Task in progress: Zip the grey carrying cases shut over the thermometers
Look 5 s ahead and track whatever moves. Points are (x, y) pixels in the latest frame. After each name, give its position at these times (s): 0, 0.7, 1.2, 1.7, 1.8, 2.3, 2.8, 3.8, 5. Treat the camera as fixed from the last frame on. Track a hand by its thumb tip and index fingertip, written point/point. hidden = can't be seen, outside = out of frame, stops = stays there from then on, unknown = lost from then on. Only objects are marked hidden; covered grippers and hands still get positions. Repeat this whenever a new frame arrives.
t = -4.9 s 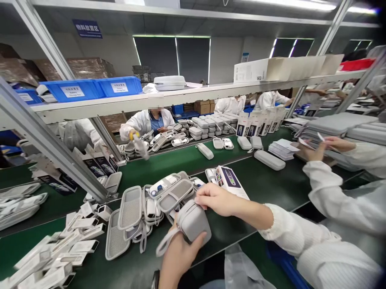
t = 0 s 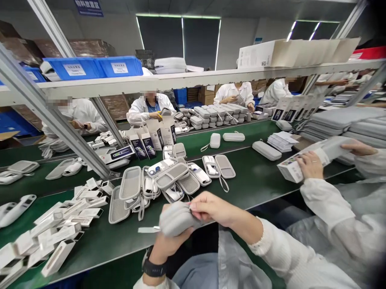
grey zip carrying case: (179, 218) (193, 216) (204, 140) (207, 132) stops
grey zip carrying case: (175, 152) (175, 152) (175, 152) (178, 137) (177, 138) (146, 152) (156, 195) (156, 191) (158, 201)
right hand: (189, 206)/(200, 217) (193, 206)/(200, 212) (210, 135)/(213, 133) (194, 152)/(195, 151) (194, 150)/(195, 151) (187, 152)/(192, 154) (190, 177)/(189, 176) (177, 206)/(173, 211) (182, 188)/(188, 194)

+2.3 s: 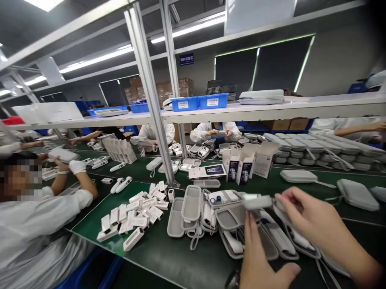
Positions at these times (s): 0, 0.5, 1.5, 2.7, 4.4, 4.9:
grey zip carrying case: (257, 201) (293, 288) (240, 240) (244, 258) (255, 174) (255, 174)
grey zip carrying case: (207, 184) (207, 184) (207, 184) (207, 184) (274, 190) (285, 176)
left hand: (307, 282)/(255, 217) (270, 265)/(253, 239) (216, 231)/(223, 223) (241, 263)/(226, 245) unknown
right hand: (276, 199)/(283, 204) (307, 258)/(304, 254) (258, 274)/(246, 274) (267, 251)/(277, 267) (274, 197)/(276, 194) (298, 164)/(294, 171)

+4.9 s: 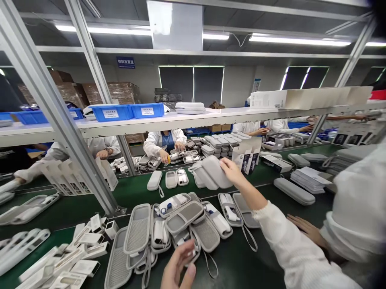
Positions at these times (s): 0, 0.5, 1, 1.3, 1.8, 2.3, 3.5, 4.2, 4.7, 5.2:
grey zip carrying case: (213, 173) (181, 241) (176, 246) (175, 253) (230, 265) (210, 208) (253, 192) stops
grey zip carrying case: (238, 210) (238, 210) (238, 210) (238, 210) (238, 210) (238, 210) (232, 244) outside outside (197, 277)
left hand: (189, 255)/(191, 241) (177, 241)/(176, 229) (164, 252)/(179, 241) (164, 254)/(156, 234) outside/(210, 266) (203, 239)/(195, 227) (219, 245)/(234, 246) outside outside (174, 245)/(186, 242)
right hand: (220, 161)/(220, 166) (221, 227)/(219, 215) (192, 259)/(188, 274) (205, 247)/(210, 259) (215, 248)/(225, 259) (204, 190)/(206, 188) (258, 254)/(248, 232) outside outside outside

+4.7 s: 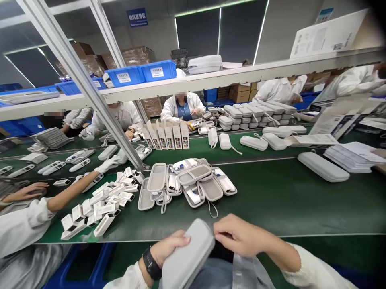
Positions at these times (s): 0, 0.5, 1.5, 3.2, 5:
grey zip carrying case: (188, 255) (195, 209) (234, 147) stops
grey zip carrying case: (192, 170) (192, 170) (188, 168) (169, 193) (188, 151)
grey zip carrying case: hidden (152, 151) (152, 151) (152, 151) (165, 212)
left hand: (190, 239)/(194, 244) (180, 190)/(190, 190) (195, 190)/(187, 185) (177, 199)/(168, 185) unknown
right hand: (218, 239)/(228, 244) (210, 250)/(208, 259) (197, 181)/(194, 171) (201, 184)/(210, 194) (184, 204)/(193, 220)

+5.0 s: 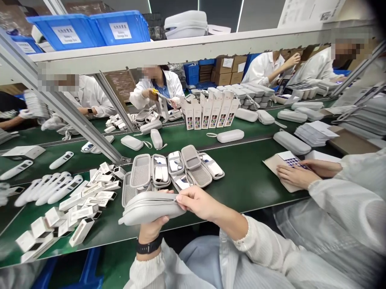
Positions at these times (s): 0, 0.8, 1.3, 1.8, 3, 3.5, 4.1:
grey zip carrying case: (153, 207) (149, 206) (152, 201) (159, 203) (160, 207) (165, 210) (161, 215)
right hand: (174, 197)/(185, 211) (166, 203)/(172, 201) (184, 212)/(192, 217) (184, 222)/(188, 231) (188, 214)/(191, 220) (196, 204)/(200, 213) (192, 219)/(199, 228)

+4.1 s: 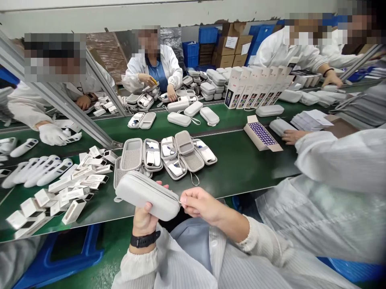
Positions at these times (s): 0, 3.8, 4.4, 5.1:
grey zip carrying case: (148, 195) (230, 87) stops
grey zip carrying case: hidden (176, 175) (153, 166) (176, 181)
left hand: (151, 199)/(153, 182) (178, 171)/(171, 164) (140, 166)/(156, 159) (181, 187)/(173, 171)
right hand: (179, 199)/(186, 207) (204, 160)/(195, 153) (169, 177)/(168, 182) (180, 163)/(188, 171)

